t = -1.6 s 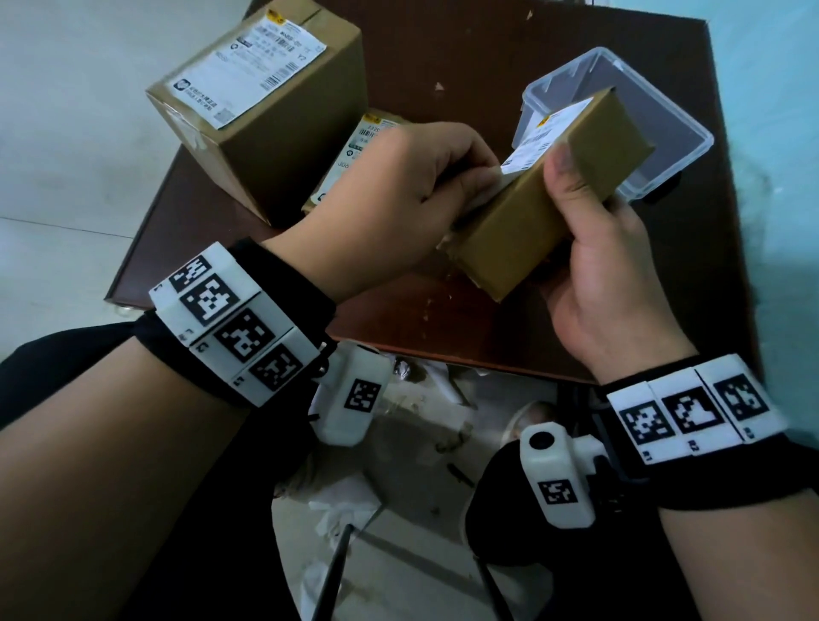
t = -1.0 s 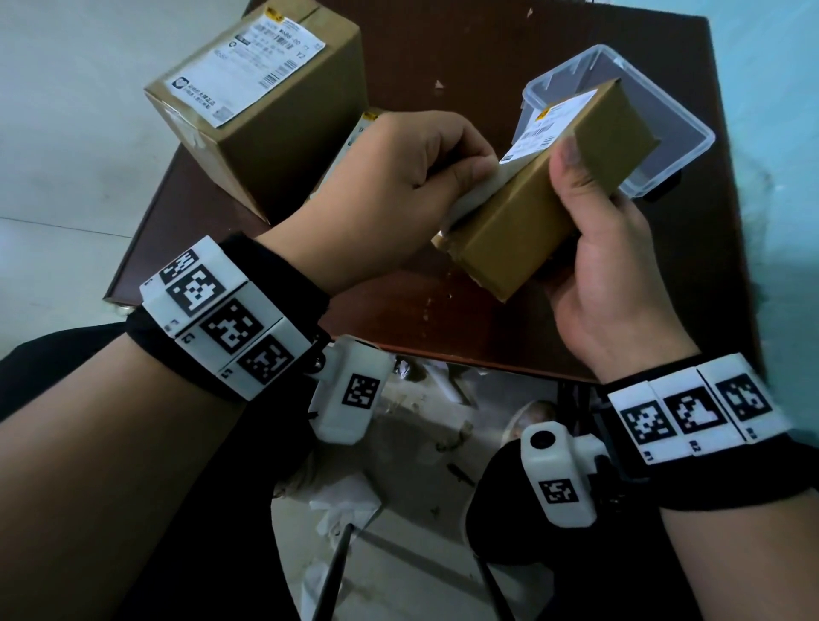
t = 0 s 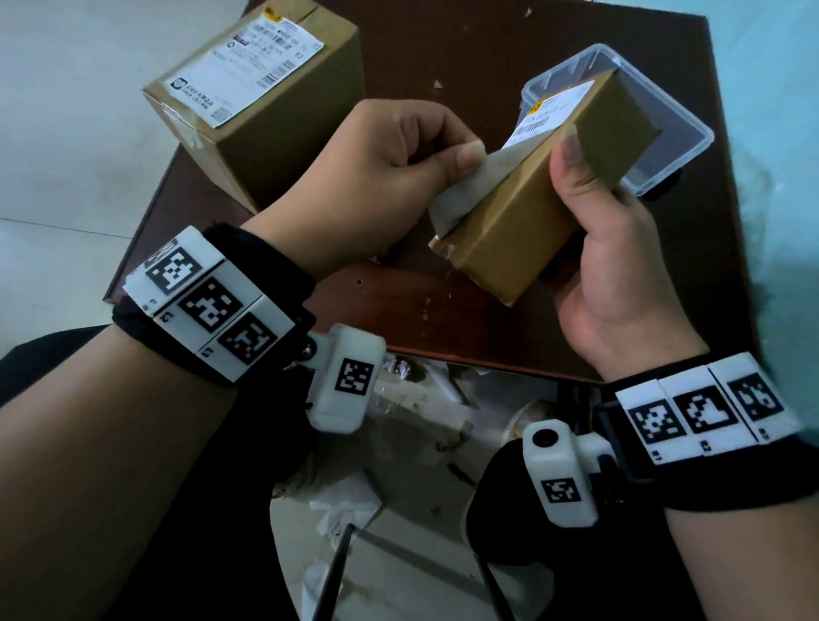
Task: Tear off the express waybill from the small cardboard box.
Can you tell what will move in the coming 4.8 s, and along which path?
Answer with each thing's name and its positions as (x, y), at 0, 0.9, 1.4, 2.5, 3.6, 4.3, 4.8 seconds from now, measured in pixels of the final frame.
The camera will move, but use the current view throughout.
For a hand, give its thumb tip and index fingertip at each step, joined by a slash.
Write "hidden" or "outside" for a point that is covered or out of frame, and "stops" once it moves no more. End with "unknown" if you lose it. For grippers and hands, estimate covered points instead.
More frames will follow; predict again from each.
small brown cardboard box: (544, 190) (506, 230) (518, 223) (488, 193) (507, 189) stops
white express waybill: (514, 147) (525, 159) (511, 152) (492, 146) (509, 151) (497, 151) (494, 153)
left hand: (470, 153)/(478, 167) (502, 173)/(488, 181) (490, 153)/(478, 167) (443, 139)/(468, 155) (478, 145)/(479, 152) (468, 134)/(465, 151) (455, 108)/(474, 135)
right hand: (560, 148)/(538, 157) (562, 145)/(530, 156) (591, 141)/(547, 150) (494, 226)/(533, 147) (481, 223)/(544, 145) (473, 224)/(541, 146) (462, 226)/(546, 143)

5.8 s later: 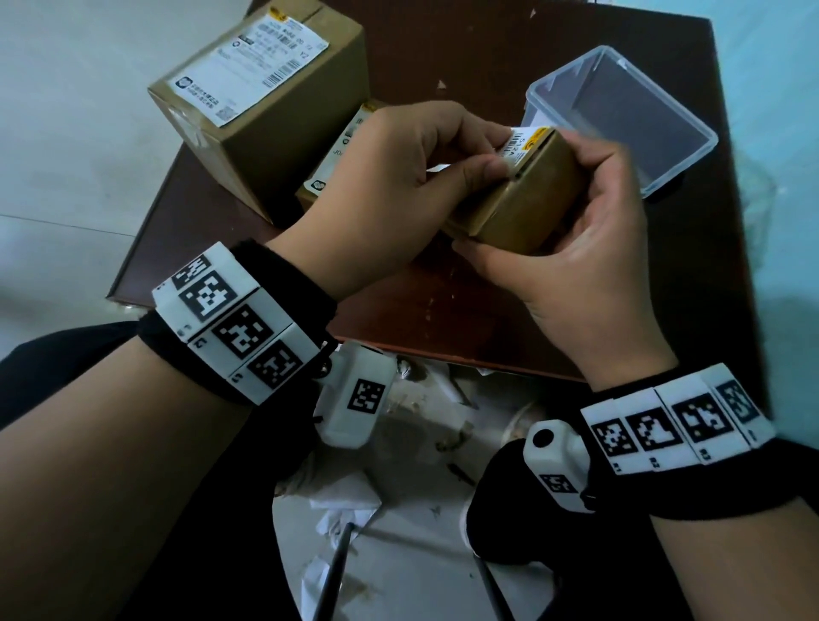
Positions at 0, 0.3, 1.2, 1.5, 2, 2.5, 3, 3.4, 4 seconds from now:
left hand: (491, 162)/(485, 163) (484, 151)/(476, 159) (500, 132)/(496, 119) (501, 155)/(498, 137) (493, 147)/(478, 157) (492, 140)/(474, 155) (521, 155)/(496, 113) (506, 145)/(502, 142) (488, 134)/(475, 150)

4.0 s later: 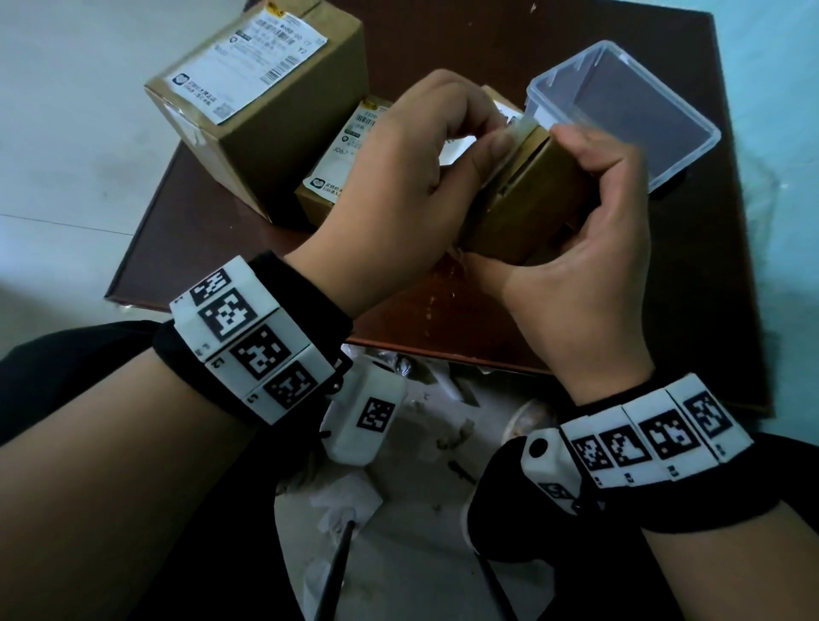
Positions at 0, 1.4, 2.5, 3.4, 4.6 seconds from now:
small brown cardboard box: (527, 192) (576, 132) (576, 128) (569, 131) (566, 177)
white express waybill: (509, 132) (547, 93) (533, 100) (520, 111) (550, 121)
left hand: (490, 130)/(477, 147) (492, 135)/(490, 145) (478, 111)/(471, 142) (452, 101)/(451, 143) (527, 185)/(524, 168)
right hand: (461, 243)/(556, 155) (547, 153)/(568, 129) (564, 148)/(552, 142) (558, 158)/(535, 155) (587, 151)/(554, 154)

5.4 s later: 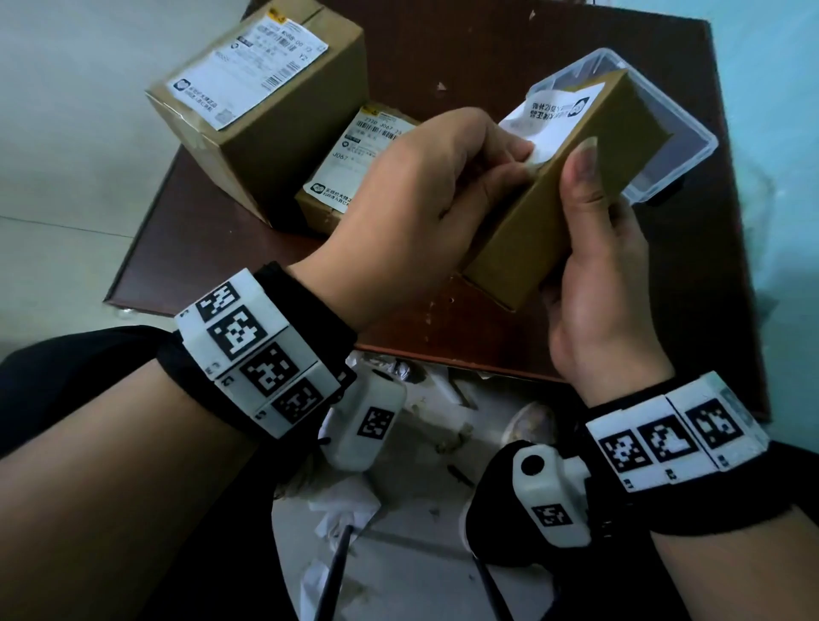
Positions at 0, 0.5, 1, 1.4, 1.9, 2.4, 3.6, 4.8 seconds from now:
small brown cardboard box: (557, 190) (552, 191) (554, 190) (529, 195) (535, 218) (536, 216) (523, 195) (507, 209)
white express waybill: (544, 128) (536, 133) (528, 145) (517, 125) (545, 152) (546, 140) (515, 137) (494, 165)
left hand: (512, 163)/(505, 172) (504, 156)/(492, 170) (494, 149)/(485, 165) (506, 146)/(506, 132) (506, 178)/(501, 180) (510, 164)/(497, 172) (512, 144)/(515, 119) (471, 140)/(479, 163)
right hand: (576, 159)/(555, 163) (572, 161)/(554, 162) (571, 160)/(555, 164) (520, 180)/(534, 169) (572, 150)/(532, 147) (558, 166)/(533, 163) (520, 182)/(560, 133) (483, 211)/(530, 164)

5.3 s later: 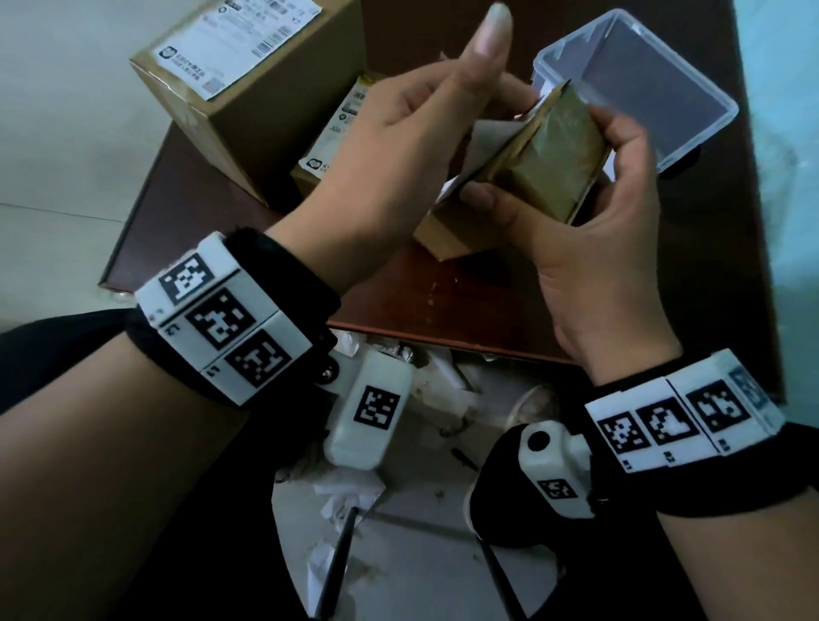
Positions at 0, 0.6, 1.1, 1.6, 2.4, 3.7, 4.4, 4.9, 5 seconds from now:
small brown cardboard box: (522, 173) (519, 178) (559, 158) (599, 139) (494, 137) (530, 188) (503, 193) (507, 169) (514, 160)
white express waybill: (488, 143) (476, 161) (544, 118) (565, 103) hidden (482, 186) (447, 207) (449, 201) (478, 113)
left hand: (480, 70)/(515, 130) (492, 116)/(483, 138) (508, 135)/(496, 146) (516, 153)/(505, 163) (438, 82)/(425, 128) (478, 89)/(484, 62) (496, 77)/(454, 136) (471, 76)/(454, 106) (465, 75)/(448, 107)

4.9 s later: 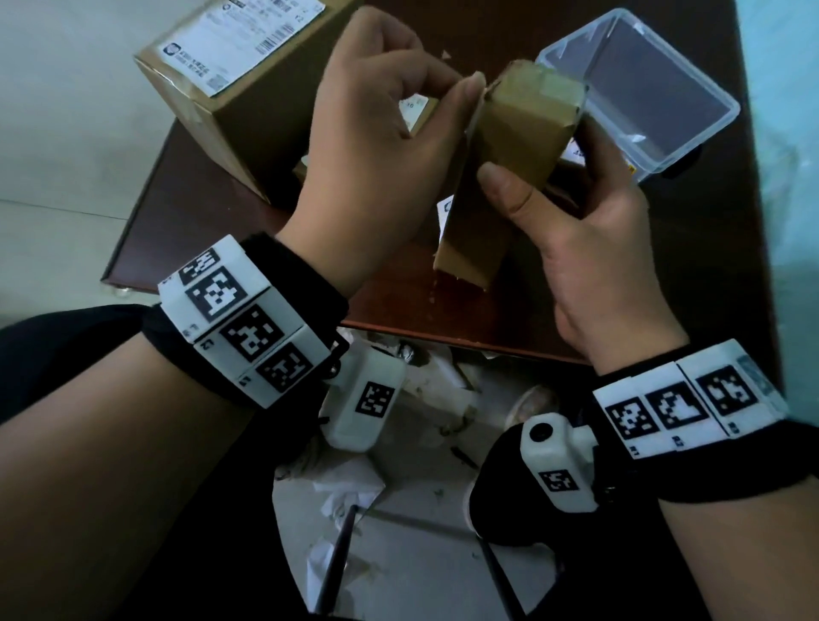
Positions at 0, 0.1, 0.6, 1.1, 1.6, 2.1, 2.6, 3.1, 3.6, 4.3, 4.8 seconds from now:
small brown cardboard box: (508, 166) (516, 157) (512, 153) (510, 155) (519, 151) (544, 159) (536, 164) (560, 182) (571, 178) (571, 184) (558, 188)
white express waybill: (450, 198) (480, 110) (471, 110) (468, 116) (473, 117) (490, 187) (494, 191) (535, 146) (545, 142) (548, 142) (534, 163)
left hand: (473, 74)/(456, 103) (467, 73)/(450, 104) (449, 80)/(453, 123) (437, 88)/(443, 129) (422, 107)/(450, 142) (497, 66)/(485, 163) (492, 100)/(487, 134) (545, 200)/(522, 177) (523, 192)/(508, 196) (523, 181)/(518, 187) (511, 170)/(495, 189)
right hand: (491, 167)/(536, 114) (490, 173)/(558, 102) (485, 178)/(557, 100) (489, 169)/(550, 96) (511, 166)/(541, 115) (586, 113)/(523, 118) (585, 105)/(512, 133) (624, 113)/(537, 140) (637, 120)/(570, 145) (611, 111)/(555, 144) (593, 120)/(551, 158)

